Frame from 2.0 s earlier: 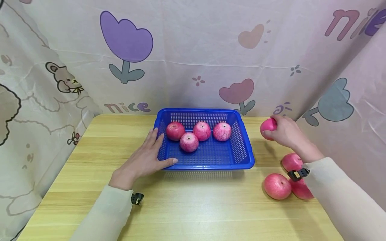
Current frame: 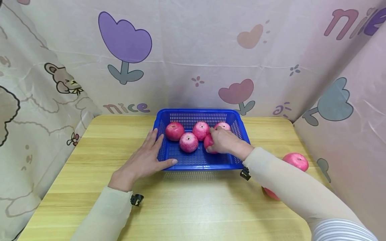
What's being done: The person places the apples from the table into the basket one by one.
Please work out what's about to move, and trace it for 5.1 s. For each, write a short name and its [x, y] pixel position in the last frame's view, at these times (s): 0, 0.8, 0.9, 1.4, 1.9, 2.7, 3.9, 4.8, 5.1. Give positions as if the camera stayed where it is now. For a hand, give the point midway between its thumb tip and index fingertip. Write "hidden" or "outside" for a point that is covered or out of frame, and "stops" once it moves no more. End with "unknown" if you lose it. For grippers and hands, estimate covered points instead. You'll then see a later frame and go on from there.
right hand: [205, 141] [203, 143] [203, 142] [205, 144] [205, 143] [205, 144] [205, 143] [222, 133] [236, 130]

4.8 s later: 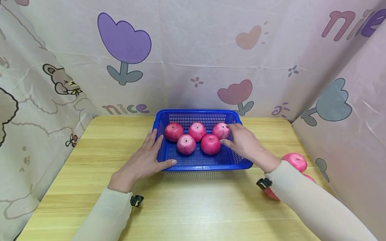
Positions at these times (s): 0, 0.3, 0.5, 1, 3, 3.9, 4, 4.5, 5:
red apple: [294, 163] [294, 163] [294, 163] hidden [288, 159] [283, 155] [283, 154] [281, 148] [275, 135]
right hand: [222, 133] [236, 130] [245, 130] [260, 135] [289, 155] [283, 153] [282, 152] [280, 146] [272, 133]

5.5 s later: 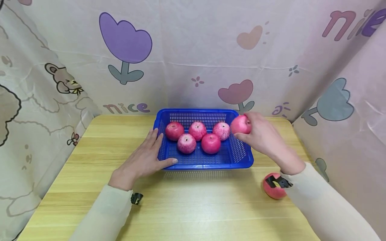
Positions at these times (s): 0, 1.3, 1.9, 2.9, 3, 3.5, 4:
red apple: [241, 126] [171, 149] [170, 153] [170, 155] stops
right hand: [236, 125] [164, 148] [161, 152] [162, 155] [162, 155] [163, 154] [170, 145]

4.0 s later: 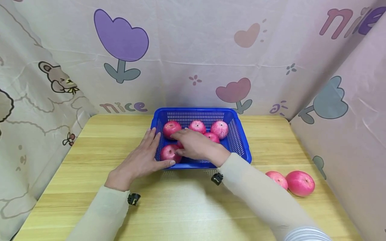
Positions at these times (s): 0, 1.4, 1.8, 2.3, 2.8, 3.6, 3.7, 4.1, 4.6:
pinkish-red apple: [277, 180] [277, 180] [277, 180] [273, 185] [270, 178] [266, 164] [265, 164] [266, 162] [269, 152]
right hand: [168, 145] [245, 143] [255, 161] [264, 181] [263, 176] [259, 161] [259, 162] [261, 161] [265, 152]

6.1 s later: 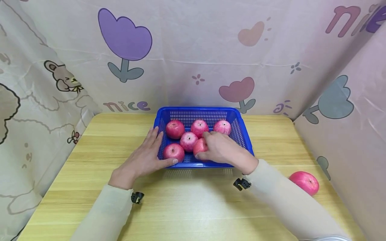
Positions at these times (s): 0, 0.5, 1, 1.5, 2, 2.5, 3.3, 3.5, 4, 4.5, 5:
pinkish-red apple: [203, 148] [201, 151] stops
right hand: [196, 149] [194, 150] [194, 152] [193, 154] [194, 155] [195, 157] [195, 158] [196, 157] [201, 149] [208, 142] [230, 138]

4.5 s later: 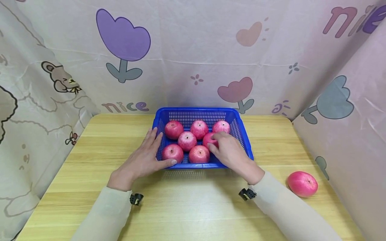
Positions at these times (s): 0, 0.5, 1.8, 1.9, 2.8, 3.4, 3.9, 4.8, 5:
red apple: [302, 184] [302, 184] [300, 185] [300, 184] [283, 169] [279, 166] [279, 157] [238, 136] [232, 142]
right hand: [207, 142] [229, 138] [292, 170] [292, 173] [281, 163] [278, 163] [277, 155] [235, 137] [228, 142]

